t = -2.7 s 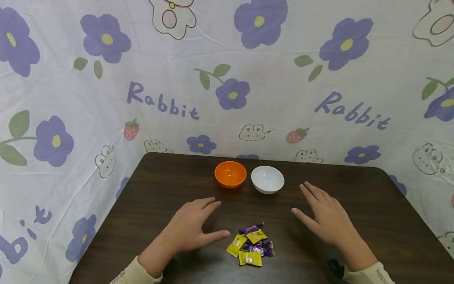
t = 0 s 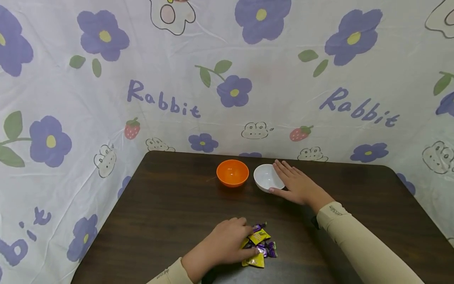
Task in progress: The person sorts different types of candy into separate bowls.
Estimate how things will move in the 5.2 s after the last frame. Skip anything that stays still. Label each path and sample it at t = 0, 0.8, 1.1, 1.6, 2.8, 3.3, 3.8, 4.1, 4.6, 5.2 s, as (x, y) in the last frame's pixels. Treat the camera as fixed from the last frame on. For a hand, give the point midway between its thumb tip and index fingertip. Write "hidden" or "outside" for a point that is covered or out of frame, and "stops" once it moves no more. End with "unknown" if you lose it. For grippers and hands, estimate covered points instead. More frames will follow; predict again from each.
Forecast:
yellow wrapped candy: (260, 237) (260, 237) (262, 235) (260, 236) (246, 225) (244, 214) (248, 201) (250, 192) (255, 183) (260, 179)
left hand: (256, 235) (260, 232) (258, 231) (257, 230) (246, 219) (244, 210) (247, 198) (249, 191) (254, 182) (260, 175)

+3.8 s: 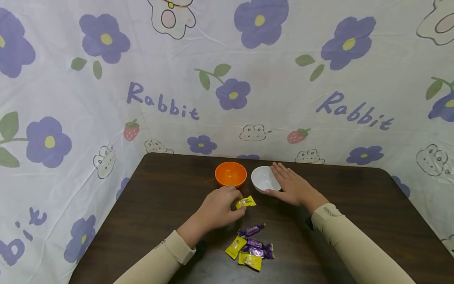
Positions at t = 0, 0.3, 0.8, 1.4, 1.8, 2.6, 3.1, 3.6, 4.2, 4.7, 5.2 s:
yellow wrapped candy: (246, 203) (248, 194) (253, 185) (258, 181) (266, 183) stops
left hand: (245, 199) (247, 192) (252, 184) (258, 176) (257, 178) (249, 200) (242, 218) (240, 229) (234, 242) (235, 246) (237, 243)

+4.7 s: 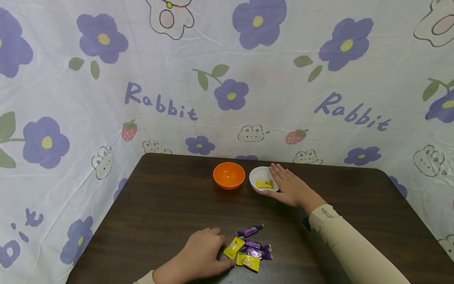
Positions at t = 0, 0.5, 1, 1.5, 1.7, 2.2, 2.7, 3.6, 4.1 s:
yellow wrapped candy: (234, 247) (235, 247) (236, 245) (238, 244) (237, 241) (237, 243) (238, 242) (241, 223) (245, 205)
left hand: (233, 247) (236, 244) (235, 241) (236, 239) (236, 236) (237, 237) (238, 237) (244, 219) (248, 203)

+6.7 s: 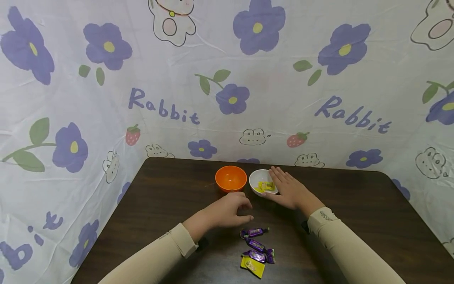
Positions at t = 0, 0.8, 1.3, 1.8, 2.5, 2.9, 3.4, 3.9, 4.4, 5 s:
left hand: (253, 208) (251, 223) (250, 233) (250, 241) (250, 251) (252, 251) (252, 256) (252, 258) (253, 259) (253, 249)

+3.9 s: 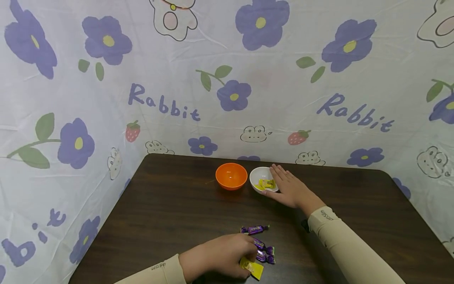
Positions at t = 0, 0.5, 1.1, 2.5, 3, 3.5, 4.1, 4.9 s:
yellow wrapped candy: (253, 268) (252, 268) (251, 257) (257, 191) (261, 178) (265, 183) stops
left hand: (252, 256) (253, 257) (253, 247) (258, 187) (261, 176) (263, 176) (247, 171) (230, 170)

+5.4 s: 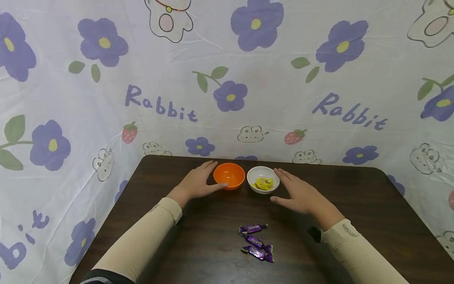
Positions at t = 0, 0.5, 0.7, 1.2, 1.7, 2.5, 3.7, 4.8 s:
right hand: (273, 179) (277, 194) (284, 195) (290, 215) (284, 236) (277, 240) (268, 249) (259, 246)

